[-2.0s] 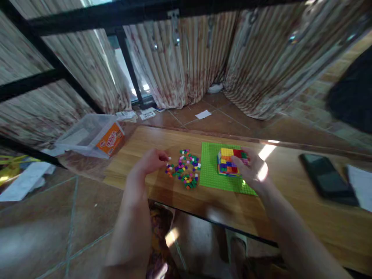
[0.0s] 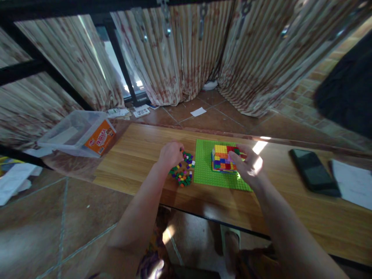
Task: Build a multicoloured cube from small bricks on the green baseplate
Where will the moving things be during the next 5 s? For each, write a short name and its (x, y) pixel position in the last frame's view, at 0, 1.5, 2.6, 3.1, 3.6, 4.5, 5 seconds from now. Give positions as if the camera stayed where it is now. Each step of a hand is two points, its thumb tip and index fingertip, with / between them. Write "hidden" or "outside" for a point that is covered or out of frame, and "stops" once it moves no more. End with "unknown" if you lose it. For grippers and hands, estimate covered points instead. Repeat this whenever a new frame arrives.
small orange brick: hidden hidden hidden hidden (171, 160) (214, 154) (217, 153)
left hand: (180, 153)/(184, 151) (218, 157)/(220, 156) (182, 153)/(184, 154) (168, 162)/(170, 163) (170, 162)/(173, 163) (217, 153)/(215, 156) (220, 152)/(217, 156)
right hand: (231, 153)/(235, 147) (226, 153)/(236, 143) (233, 150)/(245, 144) (231, 150)/(238, 146) (231, 150)/(236, 146) (228, 153)/(225, 149) (220, 156)/(218, 153)

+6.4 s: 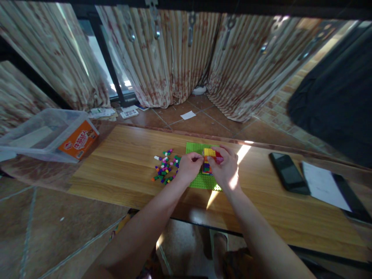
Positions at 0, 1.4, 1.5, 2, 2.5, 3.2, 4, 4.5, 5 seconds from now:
left hand: (203, 158)/(204, 161) (160, 168)/(162, 171) (160, 167)/(162, 171) (160, 166)/(162, 170) (163, 165)/(165, 168) (201, 169)/(206, 164) (208, 174)/(216, 163) (209, 174)/(217, 165) (202, 168)/(208, 160)
right hand: (211, 157)/(212, 148) (171, 193)/(170, 194) (171, 191)/(169, 192) (170, 189)/(171, 188) (171, 184)/(171, 184) (218, 163)/(216, 162) (221, 159)/(224, 152) stops

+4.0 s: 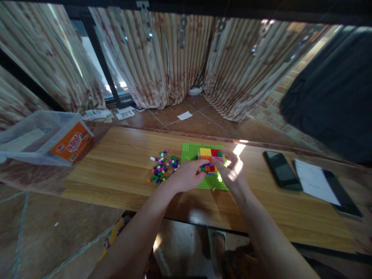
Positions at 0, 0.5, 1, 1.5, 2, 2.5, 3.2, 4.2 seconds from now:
small purple brick: hidden hidden hidden hidden (170, 178) (187, 165) (210, 162) hidden
left hand: (204, 174)/(211, 163) (205, 174)/(212, 165) (198, 168)/(203, 160) (160, 174)/(165, 176) (165, 183)/(171, 185) (186, 167)/(188, 170) (208, 163)/(211, 165) (207, 162)/(211, 151)

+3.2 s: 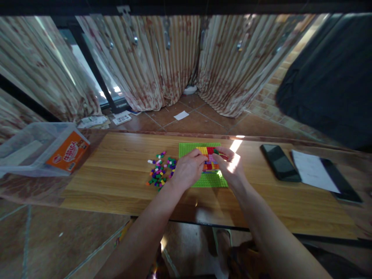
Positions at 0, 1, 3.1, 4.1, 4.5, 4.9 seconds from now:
small toy brick: hidden hidden hidden (194, 156) (197, 158) (207, 156)
left hand: (204, 162)/(208, 163) (204, 161)/(207, 150) unknown
right hand: (213, 154)/(215, 148) (209, 157)/(214, 147) (217, 150)/(219, 147) (213, 153)/(214, 146) (200, 160)/(198, 162) (208, 157)/(207, 156)

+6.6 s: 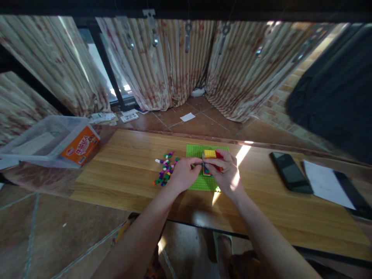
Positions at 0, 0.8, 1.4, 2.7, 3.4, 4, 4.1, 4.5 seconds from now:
left hand: (200, 166)/(205, 162) (202, 169)/(205, 167) (203, 170)/(204, 171) (200, 169)/(201, 168) (166, 171)/(168, 172) (158, 171)/(162, 174) (159, 171)/(162, 174) (162, 165)/(168, 167)
right hand: (208, 164)/(205, 161) (211, 161)/(213, 155) (208, 160)/(214, 153) (218, 157)/(218, 153) (185, 177)/(181, 178) (172, 175)/(171, 177) stops

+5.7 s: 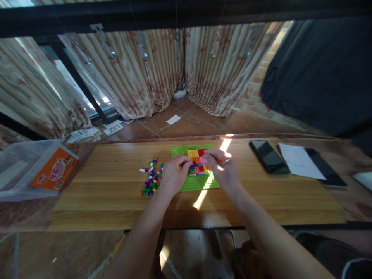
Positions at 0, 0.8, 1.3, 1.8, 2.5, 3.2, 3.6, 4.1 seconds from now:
small orange brick: (140, 195) (140, 195) (140, 195) (140, 195) (141, 195) (191, 163) stops
left hand: (191, 163)/(193, 163) (195, 162)/(191, 159) (196, 162)/(189, 159) (153, 171)/(154, 169) (140, 197)/(140, 199) (189, 163)/(189, 163) (191, 164)/(193, 161) (183, 167)/(186, 164)
right hand: (206, 157)/(202, 154) (202, 157)/(207, 149) (200, 159)/(203, 151) (199, 158)/(201, 155) (199, 158)/(201, 156) (193, 164)/(192, 163) (194, 160)/(195, 159) (193, 162)/(194, 161)

